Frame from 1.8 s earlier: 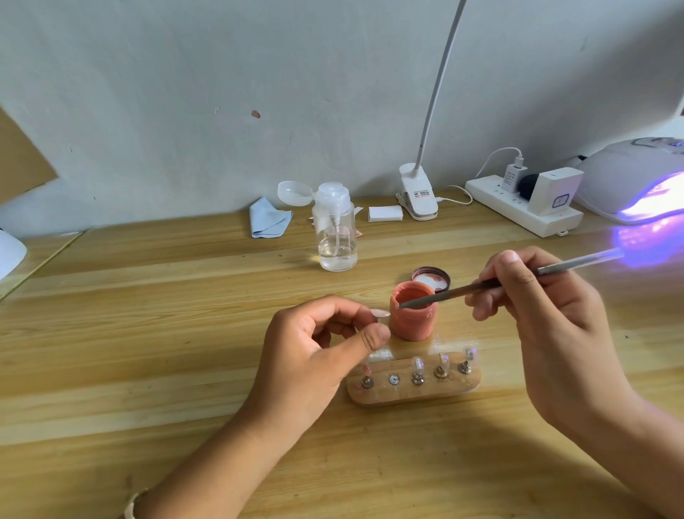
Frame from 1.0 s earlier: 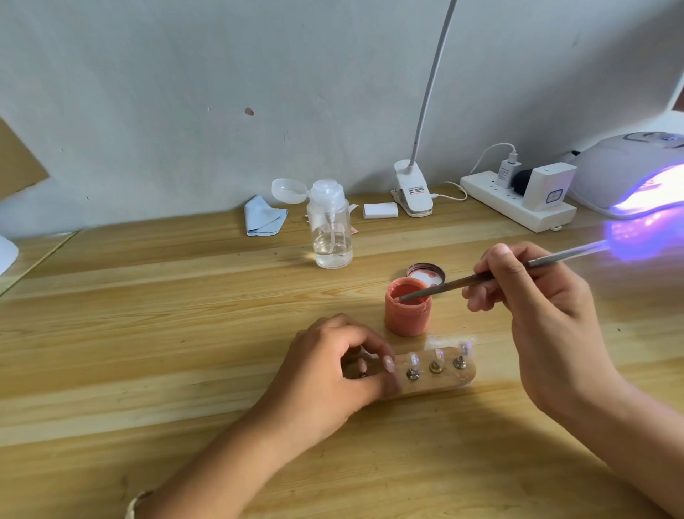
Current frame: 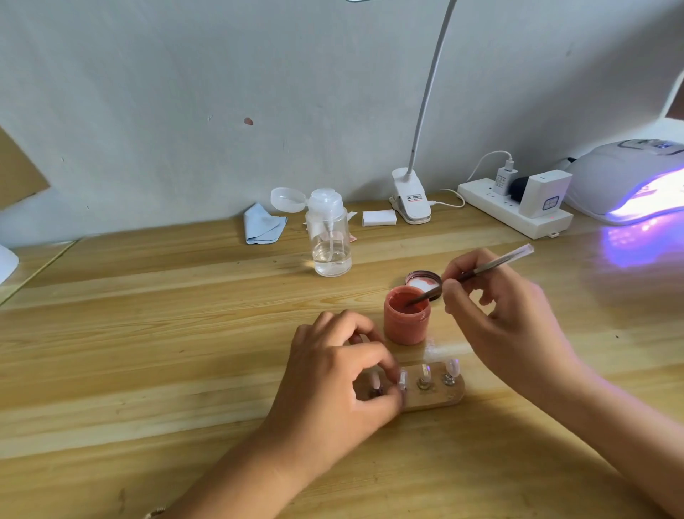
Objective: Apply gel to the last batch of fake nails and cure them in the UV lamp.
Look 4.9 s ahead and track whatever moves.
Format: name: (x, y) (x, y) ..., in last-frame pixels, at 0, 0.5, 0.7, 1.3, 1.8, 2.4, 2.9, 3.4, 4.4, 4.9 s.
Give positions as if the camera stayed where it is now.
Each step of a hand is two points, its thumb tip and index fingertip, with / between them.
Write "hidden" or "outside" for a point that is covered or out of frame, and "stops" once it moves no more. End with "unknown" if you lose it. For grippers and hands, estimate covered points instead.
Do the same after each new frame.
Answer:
thin nail brush with clear end: (470, 275) (468, 274) (505, 259) (491, 279) (483, 285) (485, 288) (488, 288) (494, 288) (509, 281) (498, 287)
fake nail on metal peg: (402, 381) (397, 368) (384, 344) (377, 327) (377, 327) (378, 327) (376, 326) (374, 325) (373, 324) (374, 330)
left hand: (406, 392)/(401, 381) (394, 367)/(395, 365) (384, 346)/(386, 344) (382, 340)/(380, 329) stops
right hand: (444, 283)/(444, 292) (442, 283)/(443, 290) (480, 265)/(476, 271) (470, 283)/(467, 286) (464, 287)/(459, 291) (471, 294)/(460, 294) (474, 292)/(461, 296) (478, 293)/(464, 295) (491, 288)/(481, 292) (486, 292)/(475, 296)

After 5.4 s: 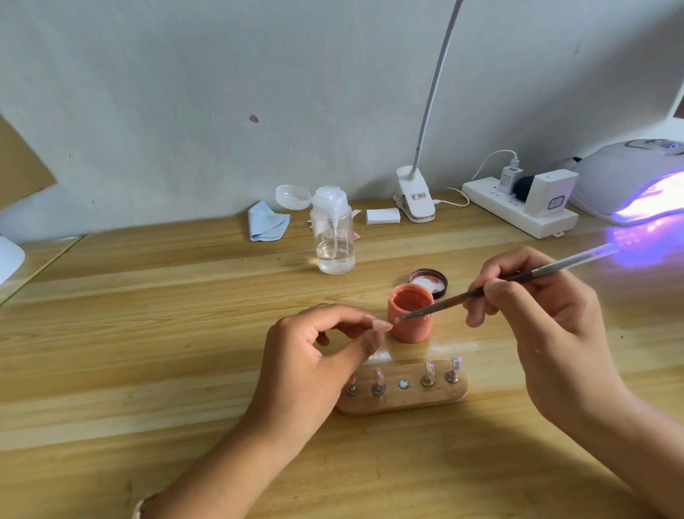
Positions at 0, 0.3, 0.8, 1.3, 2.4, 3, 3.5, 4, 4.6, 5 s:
thin nail brush with clear end: (506, 284) (488, 287) (495, 288) (510, 284) (504, 299) (499, 294) (505, 290) (517, 287) (523, 281) (528, 295)
right hand: (487, 286)/(482, 292) (468, 290)/(464, 298) (476, 292)/(469, 298) (495, 290)/(481, 294) (476, 297)/(465, 299) (477, 292)/(465, 296) (482, 292)/(471, 296) (491, 291)/(480, 296) (501, 282)/(491, 288) (497, 291)/(488, 302)

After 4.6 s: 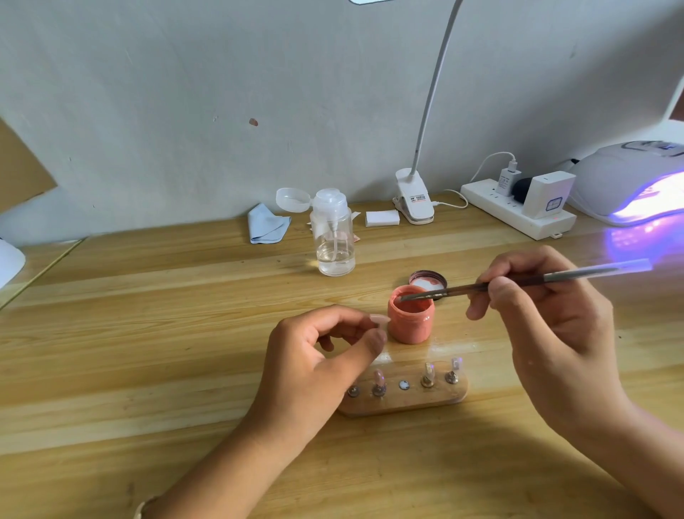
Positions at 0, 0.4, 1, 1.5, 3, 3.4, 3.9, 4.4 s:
thin nail brush with clear end: (522, 281) (526, 296) (512, 302) (511, 302) (505, 272) (495, 279) (502, 275) (507, 273)
left hand: (389, 335)/(387, 326) (386, 339)/(392, 335) (387, 333)/(389, 329) (386, 333)/(388, 325) (399, 341)/(389, 333) stops
right hand: (499, 283)/(490, 289) (495, 292)/(487, 302) (483, 291)/(470, 304) (483, 291)/(467, 304) (512, 261)/(490, 276) (493, 265)/(479, 284) (505, 266)/(481, 279) (506, 263)/(483, 277)

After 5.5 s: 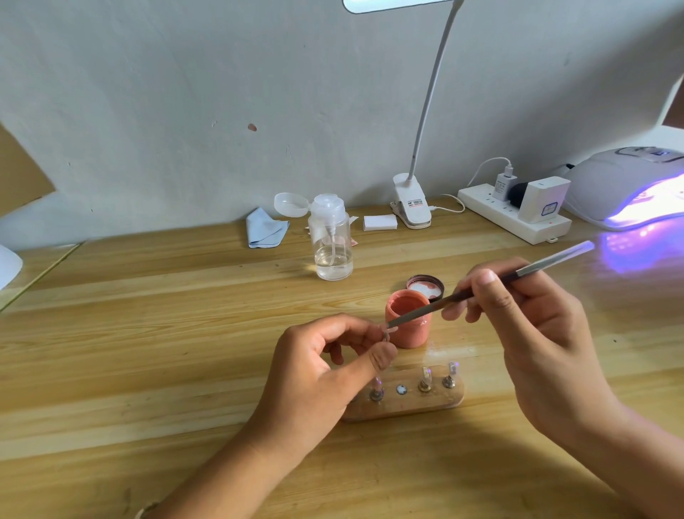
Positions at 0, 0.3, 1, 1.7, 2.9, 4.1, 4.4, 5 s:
thin nail brush with clear end: (488, 286) (502, 277) (488, 285) (502, 283) (489, 288) (503, 283) (491, 292) (504, 283)
right hand: (482, 277)/(462, 292) (498, 266)/(481, 280) (480, 278)/(463, 292) (498, 273)/(482, 288) (480, 280)/(464, 294) (497, 275)/(480, 290) (479, 280)/(463, 298) (488, 272)/(481, 293)

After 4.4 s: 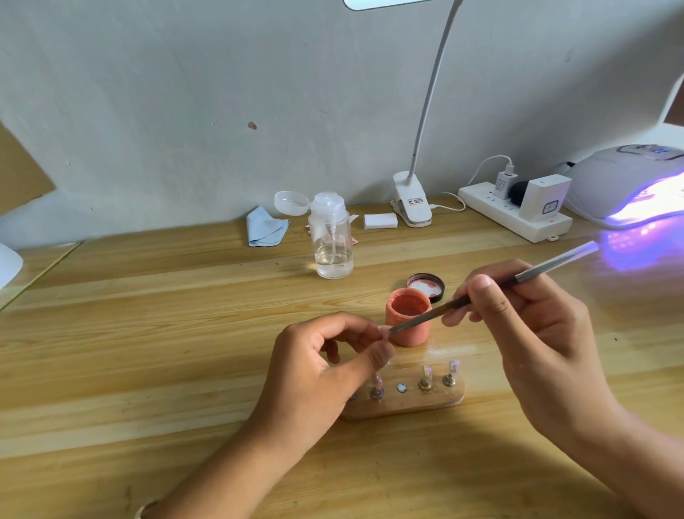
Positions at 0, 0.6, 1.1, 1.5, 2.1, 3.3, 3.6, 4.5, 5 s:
thin nail brush with clear end: (492, 290) (505, 281) (505, 282) (511, 282) (501, 289) (507, 284) (503, 287) (520, 275) (520, 274)
fake nail on metal peg: (386, 333) (387, 335) (387, 336) (386, 333) (390, 343) (384, 336) (384, 337) (402, 378) (403, 383)
left hand: (397, 348)/(392, 339) (393, 348)/(393, 337) (393, 347)/(391, 337) (392, 347)/(389, 338) (397, 345)/(387, 337) (392, 345)/(392, 338) (393, 345)/(388, 339) (416, 393)/(407, 380) (391, 400)/(386, 386)
right hand: (480, 278)/(463, 296) (489, 270)/(481, 291) (500, 272)/(483, 289) (505, 269)/(485, 292) (493, 276)/(475, 293) (513, 268)/(493, 285) (486, 276)/(471, 296) (503, 262)/(496, 282) (505, 261)/(499, 279)

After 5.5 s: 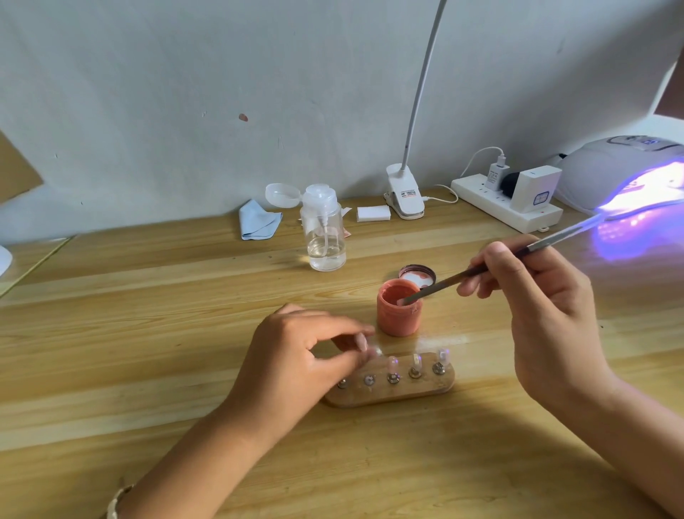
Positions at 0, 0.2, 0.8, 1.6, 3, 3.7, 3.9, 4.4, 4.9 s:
thin nail brush with clear end: (503, 259) (485, 270) (478, 303) (476, 302) (480, 305) (496, 295) (489, 301) (496, 295) (501, 288)
fake nail on metal peg: (361, 345) (358, 325) (363, 327) (364, 325) (367, 330) (365, 328) stops
left hand: (377, 353)/(377, 339) (374, 339)/(370, 324) (373, 338)/(373, 326) (373, 337)/(373, 329) (373, 343)/(376, 334) (373, 338)/(376, 332) (372, 334)/(374, 326) (374, 328)/(377, 313) (373, 333)/(371, 326)
right hand: (494, 247)/(478, 263) (478, 257)/(456, 264) (452, 293)/(432, 293) (451, 296)/(433, 300) (452, 299)/(433, 303) (467, 289)/(446, 295) (462, 294)/(442, 302) (467, 290)/(446, 298) (474, 279)/(454, 291)

